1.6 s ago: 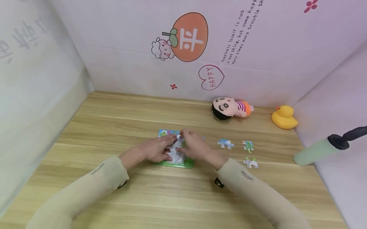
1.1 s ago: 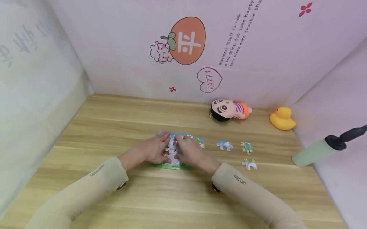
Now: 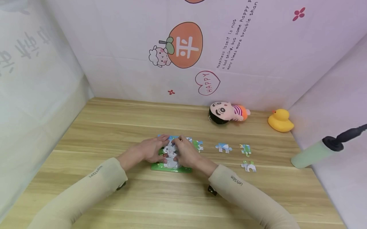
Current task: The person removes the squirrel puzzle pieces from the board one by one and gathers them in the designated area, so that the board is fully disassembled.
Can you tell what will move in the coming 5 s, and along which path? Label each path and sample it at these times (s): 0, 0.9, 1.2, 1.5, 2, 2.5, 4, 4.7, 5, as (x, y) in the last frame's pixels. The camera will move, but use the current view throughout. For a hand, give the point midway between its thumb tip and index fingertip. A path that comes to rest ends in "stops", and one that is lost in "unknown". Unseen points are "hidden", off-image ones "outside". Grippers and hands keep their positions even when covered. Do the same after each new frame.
squirrel face puzzle piece: (173, 149) (172, 152) (171, 152) (171, 151) (172, 151) (172, 152) (225, 169) stops
left hand: (173, 150) (170, 146) (170, 147) (170, 146) (170, 146) (171, 146) (171, 147) (171, 147) (165, 148)
right hand: (176, 151) (176, 150) (177, 150) (177, 150) (174, 152) (174, 152) (229, 169) (206, 159) (184, 154)

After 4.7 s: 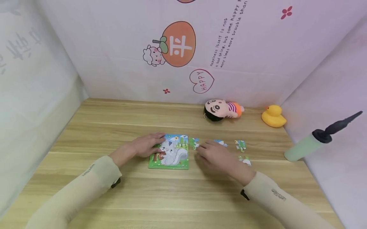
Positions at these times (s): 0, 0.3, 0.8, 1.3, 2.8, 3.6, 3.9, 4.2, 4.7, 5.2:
tree and paw puzzle piece: (159, 151) (159, 151) (156, 148) (156, 148) (156, 147) (194, 150) (196, 159) stops
left hand: (167, 144) (161, 146) (159, 148) unknown
right hand: (202, 155) (180, 151) (163, 151) (162, 154) (163, 148) (200, 151) (201, 158) (200, 158) (200, 157) (193, 153)

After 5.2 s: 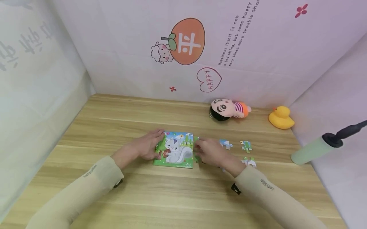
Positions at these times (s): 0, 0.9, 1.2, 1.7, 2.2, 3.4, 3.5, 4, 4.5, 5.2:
tail and grass corner puzzle piece: (186, 161) (188, 159) (188, 158) (187, 157) (188, 157) (247, 186) (253, 190) (258, 188) stops
left hand: (167, 146) (180, 148) stops
right hand: (198, 152) (187, 159) (187, 158) (187, 158) (187, 157) (247, 181) (254, 186) (258, 183) stops

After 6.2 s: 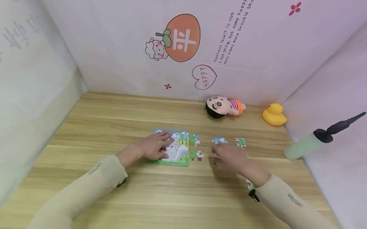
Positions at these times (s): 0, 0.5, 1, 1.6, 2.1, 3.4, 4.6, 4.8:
squirrel body puzzle piece: (171, 158) (170, 157) (169, 157) (167, 156) (167, 155) (214, 171) (220, 182) (220, 182)
right hand: (217, 157) (174, 152) (172, 156) (172, 157) (171, 156) (218, 171) (224, 180) (224, 179)

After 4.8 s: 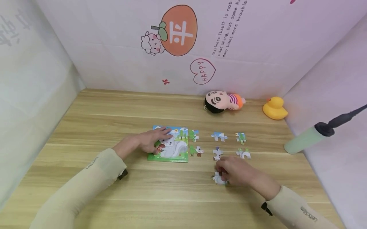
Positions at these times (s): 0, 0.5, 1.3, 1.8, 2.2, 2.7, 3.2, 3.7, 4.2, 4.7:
green and brown corner puzzle piece: (154, 156) (154, 156) (153, 152) (153, 151) (154, 151) (154, 150) (183, 155) (196, 171) (195, 174) (195, 174)
left hand: (170, 145) (170, 145) (159, 142) stops
right hand: (224, 176) (203, 161) (160, 151) (160, 157) (159, 154) (159, 150) (186, 154) (197, 168) stops

